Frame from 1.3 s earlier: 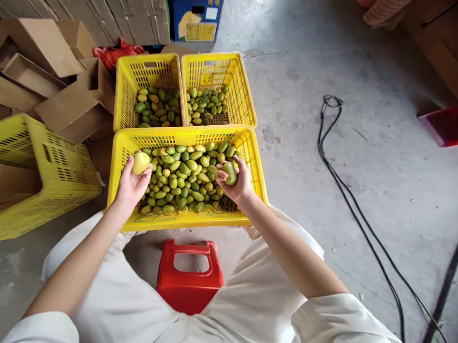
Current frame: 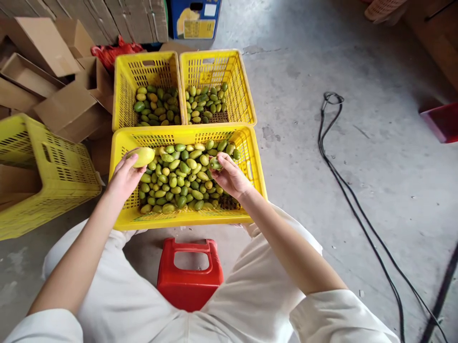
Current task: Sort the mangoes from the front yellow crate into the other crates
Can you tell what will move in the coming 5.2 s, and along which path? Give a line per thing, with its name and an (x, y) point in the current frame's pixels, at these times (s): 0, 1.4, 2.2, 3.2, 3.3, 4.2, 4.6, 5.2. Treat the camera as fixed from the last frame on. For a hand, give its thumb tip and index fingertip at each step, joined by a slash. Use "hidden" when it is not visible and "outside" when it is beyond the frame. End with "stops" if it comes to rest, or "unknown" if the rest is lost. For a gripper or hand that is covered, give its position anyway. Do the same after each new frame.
yellow mango: (142, 157) (140, 160) (136, 162) (135, 156) (130, 160) (143, 160) stops
green mango: (217, 164) (219, 159) (233, 158) (229, 149) (231, 149) (219, 157) stops
left hand: (139, 152)/(132, 151) (134, 152)/(134, 153) (128, 146)/(136, 149) (122, 142)/(127, 150) (112, 141)/(125, 149) (141, 156)/(139, 152) (147, 158)/(136, 152) (134, 148)/(135, 152)
right hand: (212, 157)/(220, 158) (218, 153)/(220, 153) (233, 138)/(227, 149) (228, 146)/(229, 144) (229, 145)/(230, 143) (219, 156)/(219, 150) (216, 156)/(220, 147) (219, 148)/(217, 149)

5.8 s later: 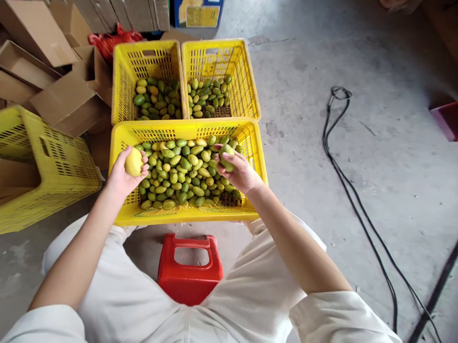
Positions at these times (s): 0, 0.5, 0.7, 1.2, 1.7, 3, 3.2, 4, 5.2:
yellow mango: (134, 162) (146, 161) (141, 164) (151, 165) (150, 163) (147, 166) (150, 163) (149, 160) (147, 160)
green mango: (227, 157) (219, 153) (223, 157) (223, 154) (227, 153) (238, 155) (233, 158) (225, 151) (223, 153)
left hand: (132, 141)/(137, 149) (150, 157)/(143, 152) (153, 160)/(143, 156) (148, 156)/(153, 152) (154, 158)/(150, 156) (145, 153)/(148, 157) (154, 156)/(148, 156) (155, 156)/(142, 157) (152, 156)/(144, 152)
right hand: (218, 152)/(216, 147) (219, 152)/(217, 145) (216, 152)/(217, 147) (220, 147)/(220, 147) (231, 134)/(228, 151) (243, 129)/(231, 153) (234, 134)/(227, 152) (221, 147)/(228, 145) (223, 146)/(222, 141)

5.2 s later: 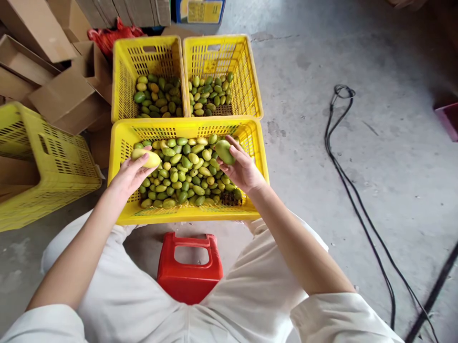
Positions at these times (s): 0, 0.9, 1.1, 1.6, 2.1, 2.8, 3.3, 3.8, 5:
green mango: (225, 152) (234, 155) (229, 155) (226, 148) (229, 149) (237, 160) (227, 159) (230, 161) (225, 163)
left hand: (153, 154)/(144, 150) (142, 144)/(142, 150) (143, 149)/(144, 151) (139, 141)/(136, 147) (143, 148)/(148, 146) (156, 158)/(145, 151) (138, 141)/(147, 150) (142, 146)/(145, 148) (158, 156)/(152, 157)
right hand: (224, 145)/(224, 139) (239, 138)/(228, 149) (228, 149)/(223, 146) (226, 144)/(227, 144) (227, 145)/(233, 138) (229, 142)/(235, 150) (227, 149)/(226, 146) (221, 147)/(224, 148) (213, 161)/(220, 155)

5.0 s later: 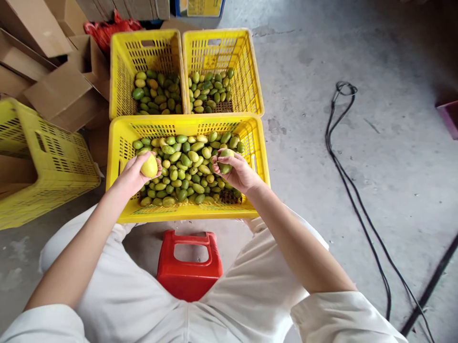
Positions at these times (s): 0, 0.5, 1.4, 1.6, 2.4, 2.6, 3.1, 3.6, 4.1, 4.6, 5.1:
green mango: (225, 161) (217, 157) (217, 159) (220, 158) (225, 159) (224, 161) (220, 154) (225, 153) (225, 157) (230, 159) (228, 154)
left hand: (157, 154)/(151, 155) (155, 154)/(148, 153) (158, 155)/(147, 152) (158, 154)/(146, 153) (151, 145)/(149, 150) (149, 143)/(154, 150) (157, 153)/(146, 154) (147, 151)/(145, 151) (151, 148)/(146, 152) (154, 148)/(147, 152) (143, 154)/(143, 150)
right hand: (214, 159)/(221, 153) (214, 153)/(218, 146) (216, 156)/(216, 140) (215, 153)/(218, 150) (222, 140)/(218, 147) (220, 146)/(215, 147) (218, 148)/(221, 147) (224, 146)/(223, 143) (224, 142)/(227, 143) (221, 146)/(224, 146) (226, 140)/(221, 145)

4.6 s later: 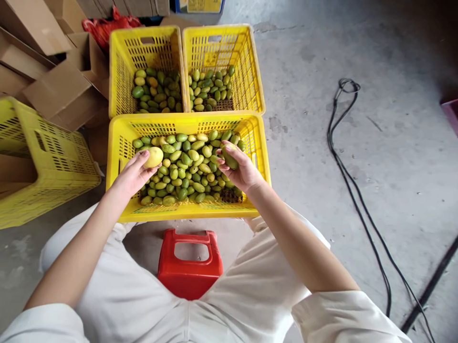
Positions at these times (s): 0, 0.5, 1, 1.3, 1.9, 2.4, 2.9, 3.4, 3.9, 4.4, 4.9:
yellow mango: (152, 157) (144, 159) (145, 151) (148, 151) (143, 155) (144, 160) (149, 158) (149, 158) (145, 158) (147, 155) (142, 160)
left hand: (153, 147)/(147, 151) (143, 153)/(143, 149) (146, 146)/(139, 146) (144, 142)/(141, 147) (146, 151)/(141, 146) (144, 143)/(145, 150) (147, 145)/(150, 150) (148, 152)/(147, 146) (141, 149)/(147, 147) (143, 141)/(141, 145) (137, 143)/(146, 146)
right hand: (221, 145)/(224, 144) (227, 139)/(221, 143) (219, 140)/(223, 149) (223, 139)/(224, 146) (219, 148)/(223, 147) (221, 142)/(220, 151) (219, 145)/(227, 145) (226, 144)/(234, 147) (224, 138)/(231, 147) (222, 135)/(229, 146) (234, 130)/(231, 148)

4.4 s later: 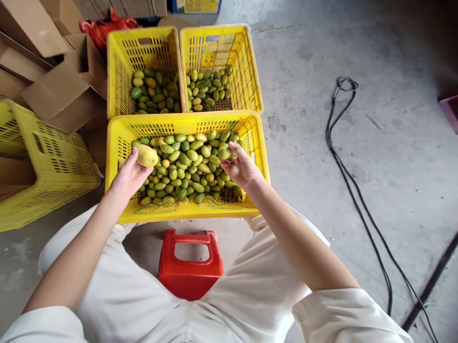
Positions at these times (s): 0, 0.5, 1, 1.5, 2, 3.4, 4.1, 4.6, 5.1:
green mango: (227, 152) (232, 156) (227, 159) (232, 161) (226, 150) (223, 157) (225, 154) (235, 154) (223, 153)
left hand: (142, 142)/(140, 146) (136, 144)/(144, 146) (148, 149)/(142, 153) (150, 150)/(144, 153) (138, 142)/(142, 147) (136, 138)/(139, 147) (142, 151)/(142, 149) (137, 140)/(144, 149) (145, 154)/(149, 151)
right hand: (221, 135)/(228, 146) (233, 129)/(230, 147) (220, 145)/(231, 147) (225, 138)/(229, 146) (221, 136)/(227, 145) (227, 147)/(231, 147) (223, 145)/(219, 143) (235, 130)/(225, 146) (225, 140)/(219, 143)

